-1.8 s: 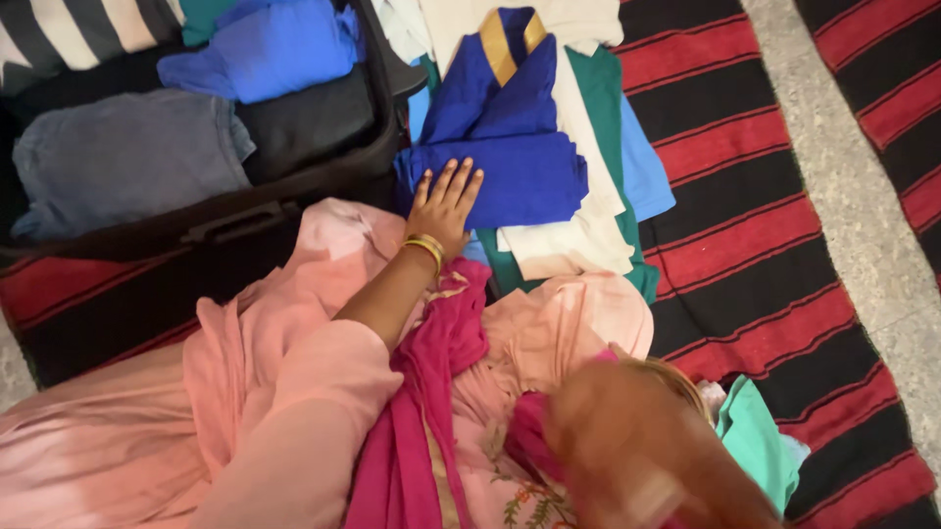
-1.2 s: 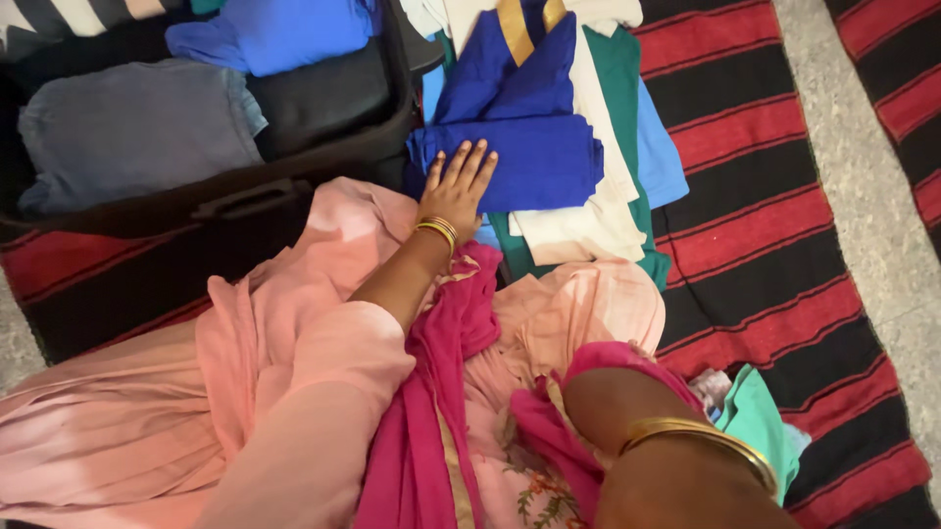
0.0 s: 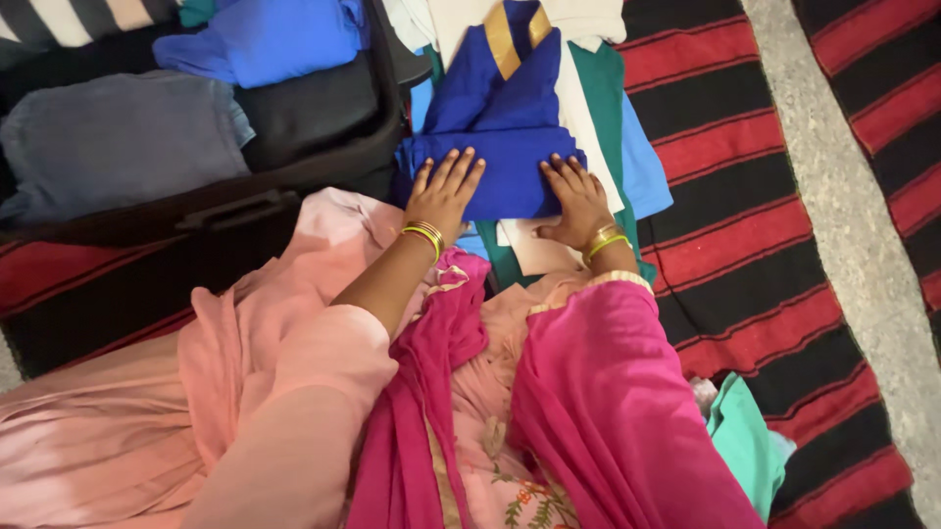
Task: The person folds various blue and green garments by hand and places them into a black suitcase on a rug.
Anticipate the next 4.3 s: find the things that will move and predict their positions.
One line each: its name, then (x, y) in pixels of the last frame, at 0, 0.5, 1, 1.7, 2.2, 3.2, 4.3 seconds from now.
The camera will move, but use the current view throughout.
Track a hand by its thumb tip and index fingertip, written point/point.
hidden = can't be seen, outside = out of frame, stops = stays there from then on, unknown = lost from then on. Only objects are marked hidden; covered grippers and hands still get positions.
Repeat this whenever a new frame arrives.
royal blue garment with gold trim: (494, 141) (499, 139) (498, 139) (506, 165) (507, 164) (508, 157) (506, 144)
left hand: (465, 223)/(482, 160) (466, 216)/(481, 152) (434, 215)/(448, 164) (434, 210)/(427, 167) (436, 174)/(427, 147) (454, 146)/(415, 118) (490, 183)/(476, 131)
right hand: (539, 232)/(545, 163) (543, 213)/(555, 159) (550, 204)/(559, 160) (569, 203)/(597, 163) (577, 164)/(605, 138) (578, 121)/(608, 132) (539, 136)/(587, 97)

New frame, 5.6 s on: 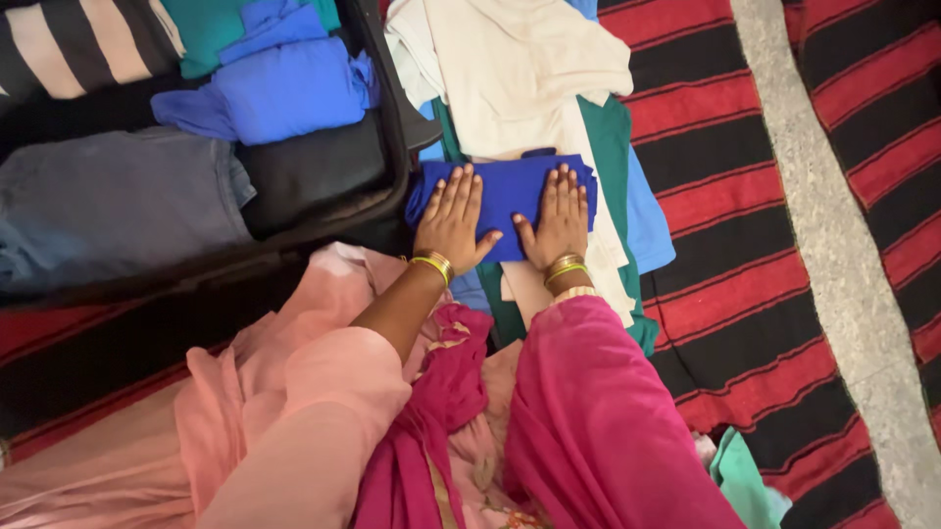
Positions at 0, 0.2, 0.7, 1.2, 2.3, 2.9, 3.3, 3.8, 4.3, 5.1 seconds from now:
royal blue garment with gold trim: (504, 200) (504, 201) (504, 208) (504, 208) (511, 214) (516, 235) (517, 275) (503, 276) (406, 250) (136, 84)
left hand: (498, 232)/(474, 174) (498, 230)/(473, 173) (496, 231)/(475, 179) (457, 235)/(413, 240) (456, 219)/(437, 227) (459, 265)/(461, 261) (454, 317)/(451, 290) (385, 287)/(412, 253) (250, 242)/(304, 229) outside
right hand: (515, 214)/(557, 169) (515, 215)/(554, 169) (529, 211)/(557, 171) (568, 210)/(601, 207) (595, 212)/(582, 210) (600, 240)/(592, 232) (609, 249)/(590, 240) (616, 277)/(590, 247) (531, 237)/(510, 208) (282, 47)/(277, 40)

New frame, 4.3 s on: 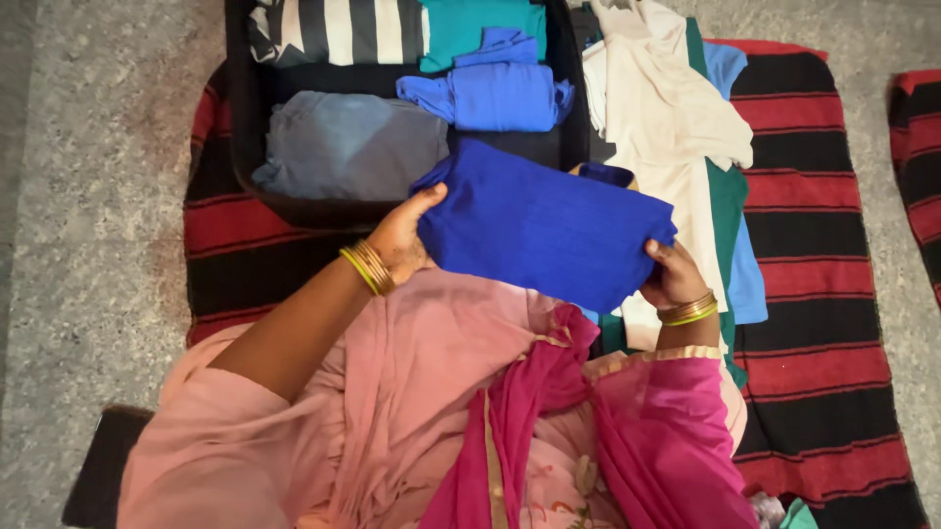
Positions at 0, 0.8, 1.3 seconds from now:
royal blue garment with gold trim: (544, 225) (393, 55) outside
left hand: (442, 182)/(471, 188) (275, 30)/(289, 37) (253, 23)/(209, 8)
right hand: (652, 238)/(632, 215) (501, 48)/(492, 44) outside

